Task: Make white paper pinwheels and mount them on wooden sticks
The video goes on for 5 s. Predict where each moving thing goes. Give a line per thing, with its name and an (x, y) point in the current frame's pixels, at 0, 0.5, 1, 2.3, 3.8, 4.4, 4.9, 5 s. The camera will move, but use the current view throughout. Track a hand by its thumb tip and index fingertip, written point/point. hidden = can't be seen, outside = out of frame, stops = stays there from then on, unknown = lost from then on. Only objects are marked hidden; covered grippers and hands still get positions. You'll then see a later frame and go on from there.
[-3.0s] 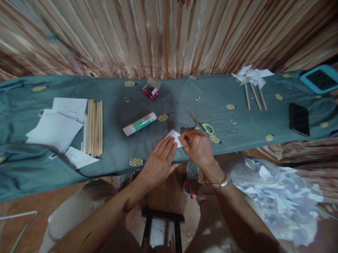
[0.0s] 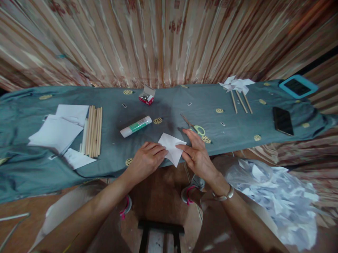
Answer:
left hand: (166, 156)/(168, 152) (162, 153)/(163, 152) (161, 152)/(165, 148) (161, 149)/(164, 146) (163, 153)/(164, 147) (151, 155)/(155, 149) stops
right hand: (182, 151)/(176, 147) (178, 150)/(176, 149) (178, 150)/(178, 148) (178, 148)/(179, 146) (170, 164)/(165, 156) (194, 162)/(186, 154) (178, 151)/(178, 151) (179, 151)/(179, 153)

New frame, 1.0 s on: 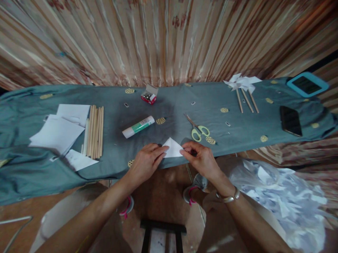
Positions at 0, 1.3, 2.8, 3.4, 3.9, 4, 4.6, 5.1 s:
white paper square: (172, 149) (172, 148) (173, 147) (172, 149) (171, 150) (171, 150) (164, 145) (161, 141)
left hand: (165, 153)/(168, 149) (165, 150)/(168, 147) (167, 155)/(167, 148) (154, 157)/(159, 150) (153, 156)/(158, 150) (153, 157)/(158, 150) (157, 145)/(158, 152) (156, 144)/(150, 152)
right hand: (182, 151)/(182, 149) (181, 149)/(183, 147) (174, 166)/(168, 157) (198, 164)/(190, 155) (183, 153)/(182, 152) (183, 153)/(183, 154) (180, 151)/(179, 152) (197, 134)/(194, 129)

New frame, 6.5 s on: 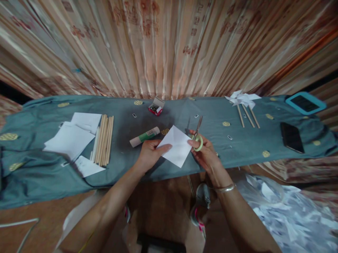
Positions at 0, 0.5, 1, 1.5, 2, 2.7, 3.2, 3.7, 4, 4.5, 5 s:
white paper square: (175, 146) (172, 140) (156, 128) (157, 128) (157, 128) (158, 130) (159, 130) (162, 132) stops
green-handled scissors: (196, 136) (197, 137) (177, 159) stops
left hand: (172, 146)/(169, 150) (170, 139)/(169, 141) (152, 129)/(152, 131) (153, 129)/(154, 131) (152, 128)/(153, 131) (154, 129)/(155, 132) (155, 130)/(157, 133) (157, 133)/(159, 136) stops
right hand: (188, 141)/(190, 131) (190, 139)/(190, 134) (173, 167)/(167, 162) (172, 169)/(168, 161) (171, 170)/(167, 162) stops

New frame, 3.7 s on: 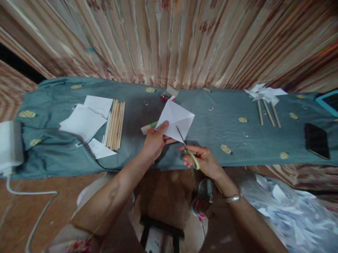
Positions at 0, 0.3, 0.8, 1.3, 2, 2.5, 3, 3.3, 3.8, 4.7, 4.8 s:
white paper square: (175, 121) (175, 121) (175, 121) (175, 122) (185, 142) (192, 149) (201, 139) (209, 131) (190, 133) (176, 122) (176, 122)
green-handled scissors: (186, 150) (186, 150) (187, 150) (187, 149) (219, 135) (215, 135) (228, 130) (236, 128) (215, 128) (189, 156) (190, 156)
left hand: (171, 121)/(171, 125) (170, 122)/(171, 125) (171, 122)/(172, 125) (172, 121)/(172, 125) (183, 137)/(181, 135) (194, 153)/(190, 152) (188, 147)/(186, 154) (184, 140)/(183, 145) (191, 138)/(186, 139) (176, 127)/(172, 126) (176, 128)/(173, 126)
right hand: (182, 159)/(179, 152) (182, 159)/(179, 153) (182, 159)/(179, 153) (181, 159)/(180, 153) (208, 142)/(207, 135) (199, 142)/(205, 136) (212, 135)/(216, 130) (219, 130)/(226, 127) (201, 129)/(205, 127) (186, 164)/(182, 163) (186, 164)/(183, 163)

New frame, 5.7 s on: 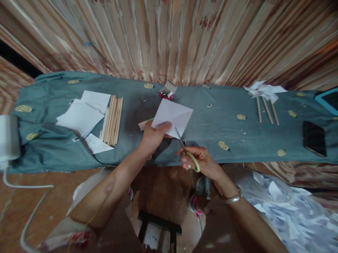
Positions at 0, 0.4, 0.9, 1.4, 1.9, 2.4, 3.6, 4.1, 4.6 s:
white paper square: (172, 118) (174, 120) (174, 121) (175, 121) (174, 121) (173, 121) (187, 137) (190, 134) (192, 131)
green-handled scissors: (185, 151) (186, 151) (185, 150) (185, 150) (185, 150) (184, 150) (223, 130) (216, 126) (219, 126)
left hand: (173, 124)/(170, 122) (174, 125)/(171, 124) (175, 126)/(171, 124) (175, 126)/(171, 125) (176, 127)/(171, 125) (175, 126)/(171, 125) (185, 141)/(183, 135) (188, 137)/(185, 126) (189, 134)/(183, 118)
right hand: (180, 160)/(179, 157) (180, 160)/(178, 156) (179, 159)/(178, 155) (179, 158)/(178, 155) (178, 158)/(178, 155) (178, 158)/(178, 155) (205, 135)/(210, 125) (201, 128)/(205, 126) (205, 127)/(209, 125)

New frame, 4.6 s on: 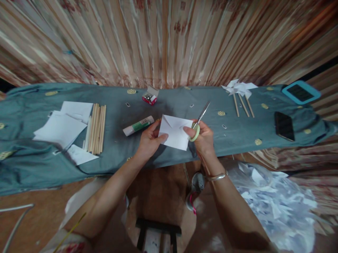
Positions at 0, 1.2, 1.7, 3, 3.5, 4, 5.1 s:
white paper square: (175, 132) (163, 122) (149, 116) (152, 118) (152, 118) (152, 118) (156, 120)
green-handled scissors: (198, 124) (188, 123) (171, 145) stops
left hand: (171, 135)/(166, 120) (160, 121)/(161, 120) (144, 116)/(149, 114) (149, 118)/(152, 119) (148, 118)/(152, 118) (148, 117)/(151, 116) (152, 122)/(155, 121)
right hand: (184, 127)/(189, 124) (181, 121)/(179, 125) (169, 151)/(165, 152) (165, 153)/(165, 154) (164, 153)/(165, 154) stops

